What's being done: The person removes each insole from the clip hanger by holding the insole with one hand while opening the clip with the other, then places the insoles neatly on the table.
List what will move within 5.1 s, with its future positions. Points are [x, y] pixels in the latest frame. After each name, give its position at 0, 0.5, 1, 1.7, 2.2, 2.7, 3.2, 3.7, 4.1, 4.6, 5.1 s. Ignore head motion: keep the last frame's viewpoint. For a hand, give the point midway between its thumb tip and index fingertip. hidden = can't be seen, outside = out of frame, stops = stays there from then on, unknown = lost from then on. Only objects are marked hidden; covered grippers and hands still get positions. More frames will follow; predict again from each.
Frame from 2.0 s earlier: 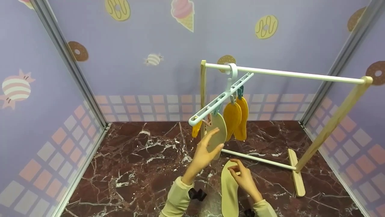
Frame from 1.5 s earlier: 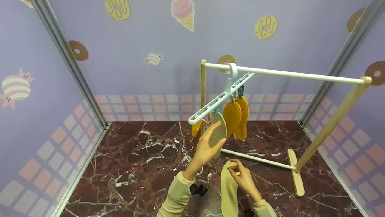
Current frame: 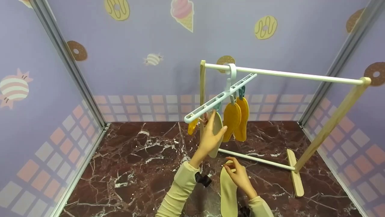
beige insole: [216, 134] [214, 134] [213, 133] [211, 134] [211, 134] [212, 135] [211, 136] [210, 137] stops
left hand: [218, 116] [214, 111] [211, 107] [210, 102] [210, 101] [210, 102] [211, 100] stops
right hand: [223, 160] [219, 156] [216, 154] [213, 145] [212, 137] [212, 132] [211, 133] [212, 135] stops

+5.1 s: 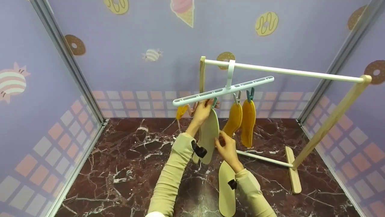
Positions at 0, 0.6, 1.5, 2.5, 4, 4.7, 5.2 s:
beige insole: [209, 136] [210, 138] [212, 139] [217, 143] [225, 152] [228, 159] [228, 166]
left hand: [212, 96] [212, 96] [211, 97] [212, 96] [207, 100] [205, 101] [204, 102]
right hand: [213, 133] [214, 135] [217, 138] [221, 141] [231, 150] [234, 151] [233, 154]

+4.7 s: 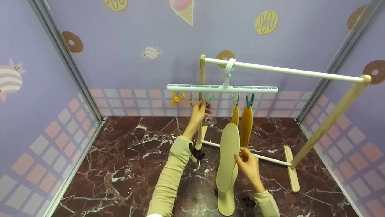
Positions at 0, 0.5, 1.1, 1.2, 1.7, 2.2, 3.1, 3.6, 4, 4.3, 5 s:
beige insole: [228, 157] [228, 165] [226, 172] [226, 174] [226, 178] [226, 182] [225, 182] [226, 183] stops
left hand: [205, 100] [204, 101] [204, 101] [204, 102] [204, 103] [203, 105] [203, 105] [205, 106] [205, 109] [206, 110] [209, 110]
right hand: [234, 150] [233, 152] [231, 157] [231, 158] [230, 162] [229, 164] [229, 165] [232, 166] [233, 166] [234, 167] [236, 170]

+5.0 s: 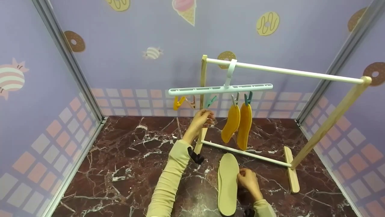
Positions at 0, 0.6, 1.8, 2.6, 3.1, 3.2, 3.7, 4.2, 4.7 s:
left hand: [210, 110] [211, 102] [207, 104] [205, 102] [204, 100] stops
right hand: [237, 170] [237, 172] [237, 175] [237, 177] [239, 166] [240, 164] [237, 147] [239, 141] [236, 137]

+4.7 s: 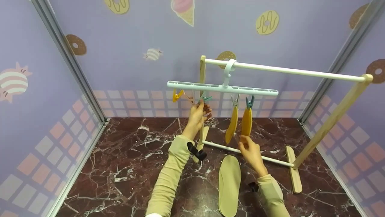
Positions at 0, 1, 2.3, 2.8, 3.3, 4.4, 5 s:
left hand: [202, 100] [206, 99] [220, 97] [226, 93] [230, 90] [233, 93] [233, 96]
right hand: [237, 137] [235, 121] [229, 116] [229, 115] [228, 116] [229, 120] [230, 122]

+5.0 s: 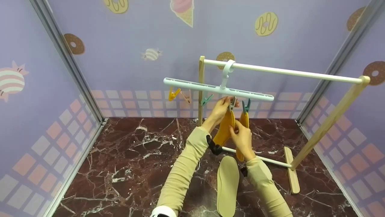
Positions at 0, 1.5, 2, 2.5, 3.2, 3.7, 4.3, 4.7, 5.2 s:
orange insole: [226, 128] [227, 132] [228, 133] [228, 135] [230, 138] [229, 141] [229, 146] [234, 153] [238, 159]
right hand: [229, 122] [231, 127] [233, 127] [233, 128] [236, 130] [235, 132] [236, 135] [240, 138] [244, 142]

